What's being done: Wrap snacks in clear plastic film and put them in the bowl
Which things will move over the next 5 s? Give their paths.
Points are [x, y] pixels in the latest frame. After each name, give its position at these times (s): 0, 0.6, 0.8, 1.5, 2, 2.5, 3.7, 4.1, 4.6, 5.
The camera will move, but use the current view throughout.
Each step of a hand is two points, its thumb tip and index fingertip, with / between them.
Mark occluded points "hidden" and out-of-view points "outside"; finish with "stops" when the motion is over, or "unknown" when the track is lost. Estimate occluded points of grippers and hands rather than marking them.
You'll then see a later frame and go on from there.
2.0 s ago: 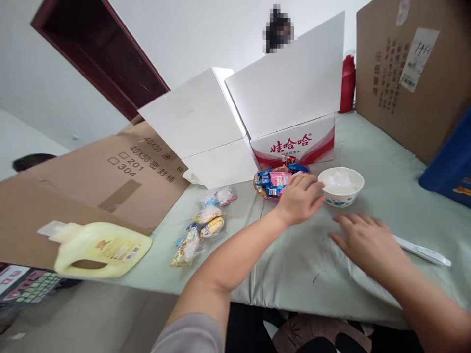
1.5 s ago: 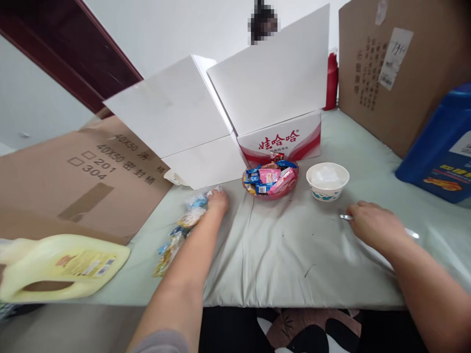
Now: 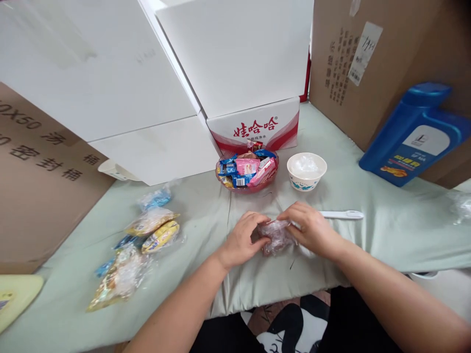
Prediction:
reddish-brown snack packet: [274, 235] [264, 221] [263, 221] [263, 227] [260, 226] [263, 223] [256, 233] [215, 170] [247, 166] [247, 166]
clear plastic film sheet: [275, 236] [261, 220] [253, 221] [263, 221] [260, 220] [259, 217] [252, 242] [247, 243] [262, 244] [263, 260]
left hand: [270, 237]/[270, 223] [222, 207]/[223, 206] [223, 226]/[222, 224] [244, 216]/[250, 202] [228, 210]/[230, 193] [256, 224]/[256, 215] [253, 246]/[260, 225] [224, 180]/[212, 162] [259, 240]/[261, 235] [247, 273]/[252, 246]
right hand: [285, 225]/[276, 219] [313, 203]/[300, 192] [285, 230]/[275, 228] [288, 216]/[284, 218] [288, 221]/[283, 213] [284, 225]/[283, 212] [283, 249]/[280, 213] [284, 251]/[283, 215] [287, 255]/[278, 226] [303, 281]/[296, 272]

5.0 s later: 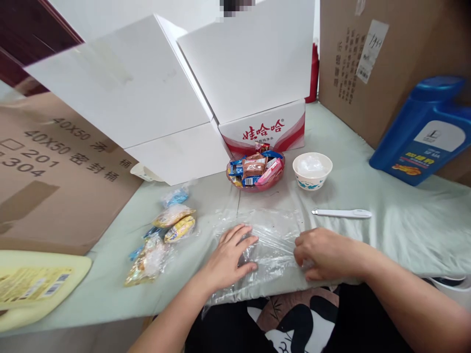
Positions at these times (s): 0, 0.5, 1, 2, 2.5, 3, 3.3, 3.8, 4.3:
clear plastic film sheet: [266, 251] [272, 271] [270, 275] [267, 259] [258, 236] [260, 227] [261, 225] [271, 225] [268, 230]
left hand: [254, 266]/[259, 240] [254, 297]/[262, 249] [258, 255]/[257, 222] [214, 291]/[226, 290] [220, 237]/[222, 247] [223, 223]/[223, 227] [225, 223]/[223, 225] [248, 244]/[250, 225] [246, 245]/[248, 227]
right hand: [306, 274]/[299, 266] [293, 246]/[288, 216] [294, 253]/[286, 218] [290, 245]/[281, 231] [304, 260]/[301, 261] [295, 210]/[290, 201] [294, 206]/[293, 200] [302, 205]/[302, 201] [298, 254]/[293, 246]

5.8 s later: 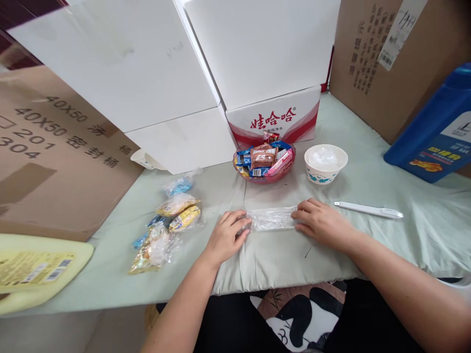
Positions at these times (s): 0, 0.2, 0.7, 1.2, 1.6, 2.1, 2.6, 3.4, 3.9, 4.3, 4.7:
clear plastic film sheet: [271, 219] [274, 218] [268, 222] [275, 236] [274, 237] [269, 239] [279, 238] [283, 234] [278, 228] [279, 210] hidden
left hand: [244, 229]/[250, 224] [242, 227]/[247, 217] [262, 240]/[262, 224] [282, 248]/[283, 248] [263, 230]/[257, 217] [243, 223]/[241, 212] [272, 242]/[280, 232] [272, 249]/[286, 246] [282, 247]/[284, 245] [274, 218]/[279, 217] [328, 161]/[326, 162]
right hand: [298, 221]/[295, 217] [308, 224]/[303, 209] [312, 226]/[307, 230] [312, 262]/[283, 237] [295, 254]/[278, 225] [293, 272]/[282, 257] [294, 253]/[293, 258] [283, 226]/[286, 226] [284, 235]/[280, 235] [294, 224]/[293, 222] [293, 231]/[293, 222]

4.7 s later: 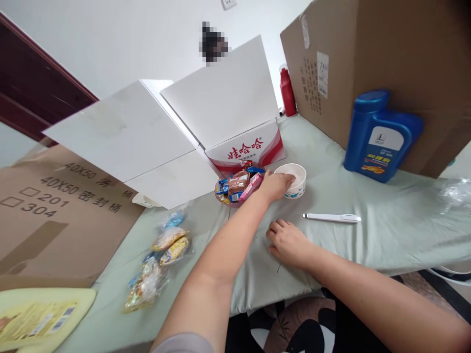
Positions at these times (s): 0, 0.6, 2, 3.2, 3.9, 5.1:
yellow snack packet: [169, 238] [169, 238] [257, 237] [262, 230] [258, 234] [263, 225]
clear plastic film sheet: [171, 236] [171, 236] [259, 234] [250, 230] [250, 240] [270, 256]
left hand: [291, 178]/[292, 179] [224, 218]/[223, 208] [257, 248]/[247, 223] [221, 232]/[216, 222] [228, 249]/[234, 243] [255, 266]/[252, 228]
right hand: [270, 248]/[270, 240] [271, 250]/[270, 240] [286, 222]/[281, 222] [281, 213]/[274, 215] [263, 272]/[269, 271] [270, 231]/[256, 216]

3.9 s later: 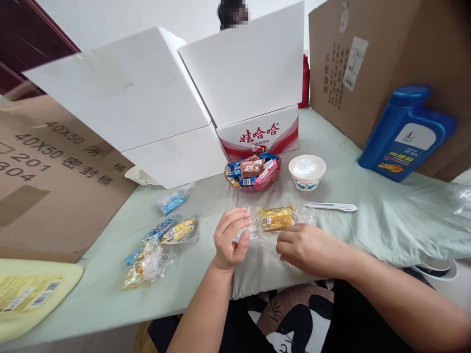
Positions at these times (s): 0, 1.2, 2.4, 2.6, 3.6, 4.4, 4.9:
yellow snack packet: [277, 218] [282, 210] [250, 150] stops
clear plastic film sheet: [269, 223] [284, 241] [278, 252] [281, 252] [277, 244] [277, 258] [264, 253]
left hand: [248, 230]/[255, 224] [266, 250]/[264, 213] [259, 242]/[253, 216] [259, 242]/[248, 214] [256, 293]/[267, 299] [242, 284]/[249, 274] [226, 248]/[227, 242]
right hand: [281, 255]/[286, 255] [289, 216]/[275, 201] [269, 245]/[277, 207] [278, 224]/[287, 202] [292, 234]/[285, 224] [318, 278]/[317, 287] [297, 224]/[293, 212]

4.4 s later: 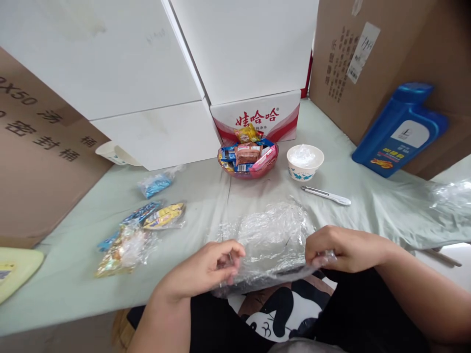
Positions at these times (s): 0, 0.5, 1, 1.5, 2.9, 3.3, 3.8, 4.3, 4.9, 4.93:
clear plastic film sheet: [271, 245] [256, 241] [248, 242] [261, 246] [270, 221] [273, 225] [274, 226] [278, 225] [271, 225] [271, 225]
left hand: [235, 270]/[242, 260] [217, 235]/[218, 229] [203, 231]/[202, 222] [250, 266]/[261, 240] [233, 247]/[226, 215] [229, 256]/[226, 217] [230, 236]/[223, 216] [238, 233]/[240, 227] [246, 248]/[252, 229] [245, 248]/[250, 229]
right hand: [313, 263]/[311, 271] [292, 213]/[288, 201] [288, 210]/[288, 201] [289, 213]/[282, 211] [319, 217]/[317, 209] [328, 226]/[322, 221] [332, 231]/[319, 225] [330, 233]/[321, 224] [292, 238]/[287, 208] [295, 233]/[291, 205]

